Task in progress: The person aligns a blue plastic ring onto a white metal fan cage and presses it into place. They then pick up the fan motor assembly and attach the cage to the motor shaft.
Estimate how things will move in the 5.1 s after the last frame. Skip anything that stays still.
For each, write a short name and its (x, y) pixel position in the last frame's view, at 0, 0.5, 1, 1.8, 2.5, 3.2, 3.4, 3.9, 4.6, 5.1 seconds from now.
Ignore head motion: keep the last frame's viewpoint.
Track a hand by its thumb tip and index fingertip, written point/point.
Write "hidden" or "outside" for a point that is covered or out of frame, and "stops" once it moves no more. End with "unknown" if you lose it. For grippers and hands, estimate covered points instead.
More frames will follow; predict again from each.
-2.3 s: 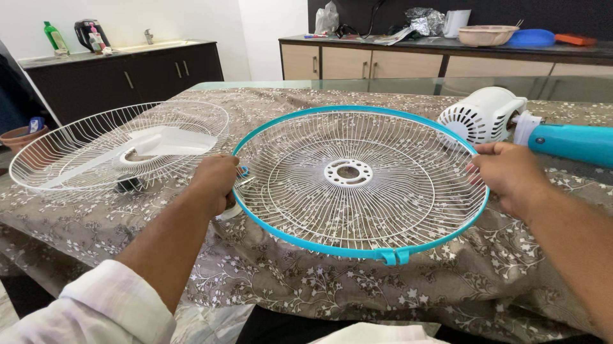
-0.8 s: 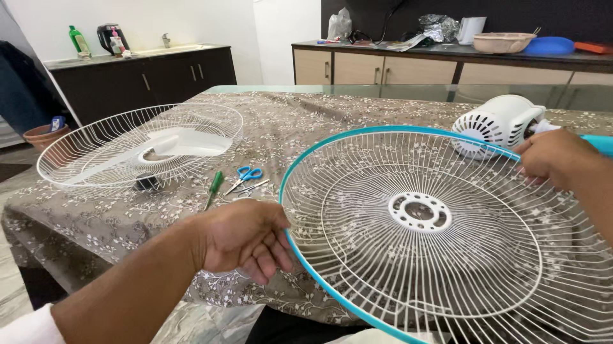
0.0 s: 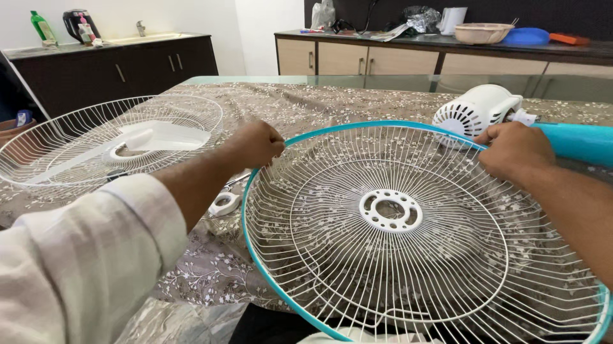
white wire fan cage with perforated hub: (391, 210) (389, 214) (385, 217) (379, 226) (383, 223) (410, 218) (415, 221) (419, 224) (419, 220) (390, 172)
blue plastic ring: (421, 239) (420, 246) (414, 249) (406, 247) (409, 237) (429, 229) (433, 231) (439, 234) (438, 234) (413, 199)
left hand: (282, 146)/(277, 157) (300, 138)/(304, 145) (312, 135)/(307, 141) (303, 141)/(302, 150) (253, 164)/(253, 180) (255, 200)/(265, 219) (262, 199)/(274, 212) (264, 209)/(278, 217) (276, 217)/(294, 232) (261, 156)/(262, 144)
right hand: (486, 157)/(477, 143) (483, 159)/(476, 146) (480, 159)/(470, 144) (469, 166)/(464, 149) (477, 169)/(478, 151) (531, 169)/(531, 155) (541, 177)/(541, 163) (543, 179)/(542, 166) (543, 179)/(542, 167) (524, 157)/(528, 141)

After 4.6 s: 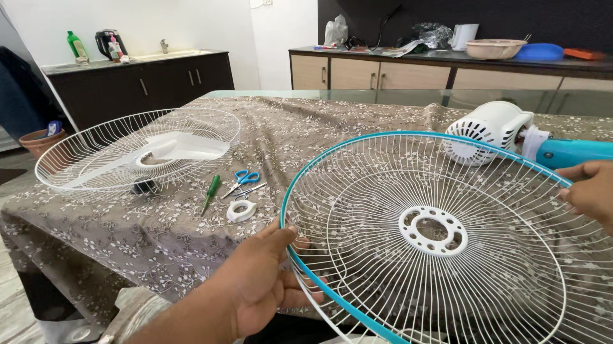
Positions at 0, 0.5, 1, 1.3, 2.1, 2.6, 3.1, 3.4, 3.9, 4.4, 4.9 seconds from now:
white wire fan cage with perforated hub: (433, 230) (404, 182) (399, 190) (395, 198) (392, 199) (391, 200) (388, 203) (388, 202) (390, 198) stops
blue plastic ring: (452, 245) (427, 209) (423, 213) (419, 220) (418, 218) (411, 221) (412, 225) (413, 224) (414, 218) (407, 213) (406, 219)
left hand: (294, 224)/(310, 239) (279, 164)/(279, 153) (279, 181)/(283, 164) (273, 186)/(280, 183) (272, 189)/(275, 177) (262, 188)/(272, 178) (265, 177)/(272, 175) (263, 176)/(272, 173) (262, 171)/(268, 156) (266, 161)/(273, 170) (271, 165)/(271, 176)
right hand: (560, 191)/(558, 179) (539, 169)/(543, 153) (530, 177)/(536, 160) (521, 179)/(524, 165) (515, 186)/(516, 175) (515, 183)/(511, 175) (519, 179)/(511, 180) (518, 176)/(509, 185) (526, 177)/(517, 167) (516, 177)/(508, 171) (512, 177)/(502, 162)

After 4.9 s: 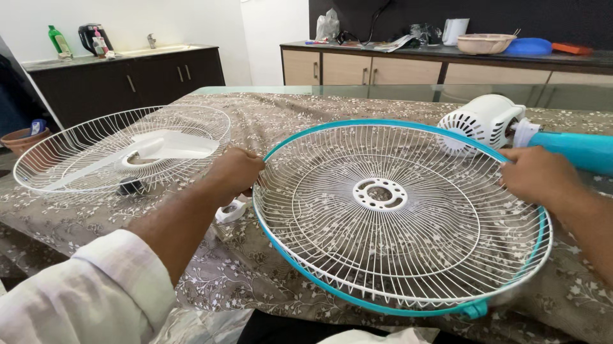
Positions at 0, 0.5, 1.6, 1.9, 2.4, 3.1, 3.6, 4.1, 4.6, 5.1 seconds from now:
white wire fan cage with perforated hub: (379, 194) (381, 198) (371, 203) (371, 203) (371, 203) (371, 203) (371, 203) (371, 203) (378, 215) (366, 202)
blue plastic ring: (399, 216) (406, 220) (391, 235) (389, 237) (390, 218) (391, 221) (392, 223) (391, 226) (404, 237) (380, 218)
left hand: (263, 162)/(264, 173) (260, 162)/(257, 179) (256, 160)/(251, 167) (254, 158)/(249, 167) (258, 157)/(260, 155) (257, 161)/(260, 157) (251, 182)/(250, 167) (257, 232)/(254, 204) (284, 313)/(273, 277) (271, 266)/(269, 251)
right hand: (504, 173)/(494, 159) (507, 168)/(507, 168) (498, 176)/(494, 174) (494, 202)/(492, 177) (498, 190)/(494, 160) (506, 177)/(496, 168) (515, 184)/(516, 178) (541, 208)/(554, 176) (574, 294)/(538, 253) (509, 266)/(512, 246)

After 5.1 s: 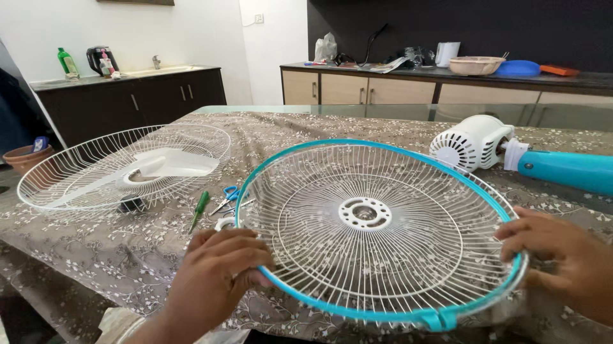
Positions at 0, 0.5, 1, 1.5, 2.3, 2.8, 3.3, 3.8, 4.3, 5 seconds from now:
white wire fan cage with perforated hub: (365, 214) (353, 189) (352, 186) (352, 186) (353, 188) (354, 200) (356, 198) (352, 194) stops
blue plastic ring: (378, 229) (359, 198) (357, 192) (364, 194) (363, 192) (365, 212) (368, 212) (364, 209) (363, 206) (361, 211)
left hand: (272, 277)/(270, 262) (263, 233)/(272, 216) (267, 232)/(274, 220) (278, 239)/(292, 227) (277, 238)/(287, 235) (319, 289)/(320, 276) (267, 257)/(272, 240) (262, 247)/(233, 218) (248, 228)/(250, 224) (241, 215)/(245, 221)
right hand: (507, 278)/(509, 257) (457, 238)/(467, 217) (457, 245)/(459, 225) (447, 255)/(452, 238) (471, 222)/(484, 204) (498, 212)/(495, 203) (505, 209)/(500, 200) (497, 210)/(492, 202) stops

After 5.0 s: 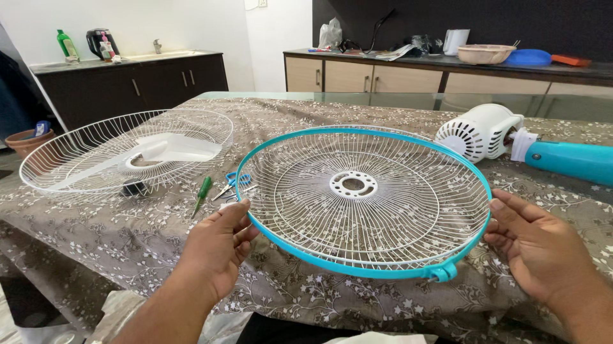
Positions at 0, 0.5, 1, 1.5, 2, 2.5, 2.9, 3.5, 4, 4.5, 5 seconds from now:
white wire fan cage with perforated hub: (353, 185) (355, 185) (354, 184) (355, 183) (355, 184) (355, 181) (362, 193) (365, 200) (367, 206) stops
blue plastic ring: (363, 202) (362, 194) (363, 194) (371, 192) (368, 193) (369, 190) (380, 206) (385, 218) (389, 227) (391, 230) (393, 233)
left hand: (243, 204)/(246, 211) (248, 201)/(247, 212) (246, 196)/(245, 204) (246, 195)/(243, 202) (241, 181)/(241, 188) (241, 163)/(242, 175) (242, 167)/(243, 183) (241, 169)/(239, 190) (241, 177)/(237, 195) (241, 177)/(238, 195) (244, 176)/(253, 176)
right hand: (502, 204)/(490, 196) (490, 211)/(492, 198) (469, 212)/(483, 191) (490, 200)/(497, 184) (485, 187)/(483, 173) (487, 166)/(476, 158) (491, 170)/(474, 161) (496, 174)/(480, 173) (495, 170)/(484, 175) (495, 174)/(490, 179) (496, 174)/(491, 180)

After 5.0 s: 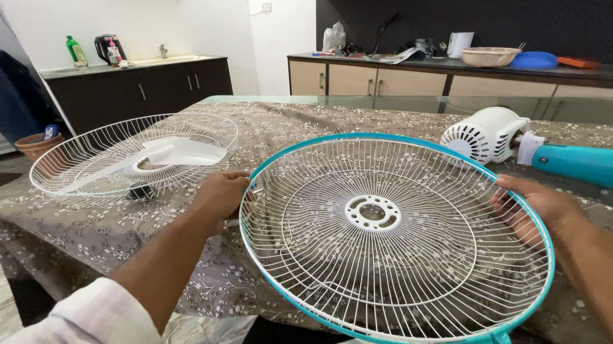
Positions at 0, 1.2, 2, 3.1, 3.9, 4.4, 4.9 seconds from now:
white wire fan cage with perforated hub: (373, 213) (373, 221) (373, 225) (375, 230) (374, 227) (373, 235) (387, 232)
blue plastic ring: (397, 239) (398, 246) (398, 253) (403, 256) (402, 258) (407, 260) (427, 256)
left hand: (246, 181)/(255, 181) (255, 169)/(259, 178) (266, 165)/(264, 179) (285, 161)/(281, 178) (287, 157)/(283, 176) (283, 159)/(275, 174) (277, 158)/(271, 177)
right hand: (502, 179)/(496, 185) (497, 179)/(495, 185) (493, 178)/(495, 188) (495, 177)/(493, 186) (489, 174)/(490, 186) (494, 188)/(489, 188) (526, 200)/(529, 211)

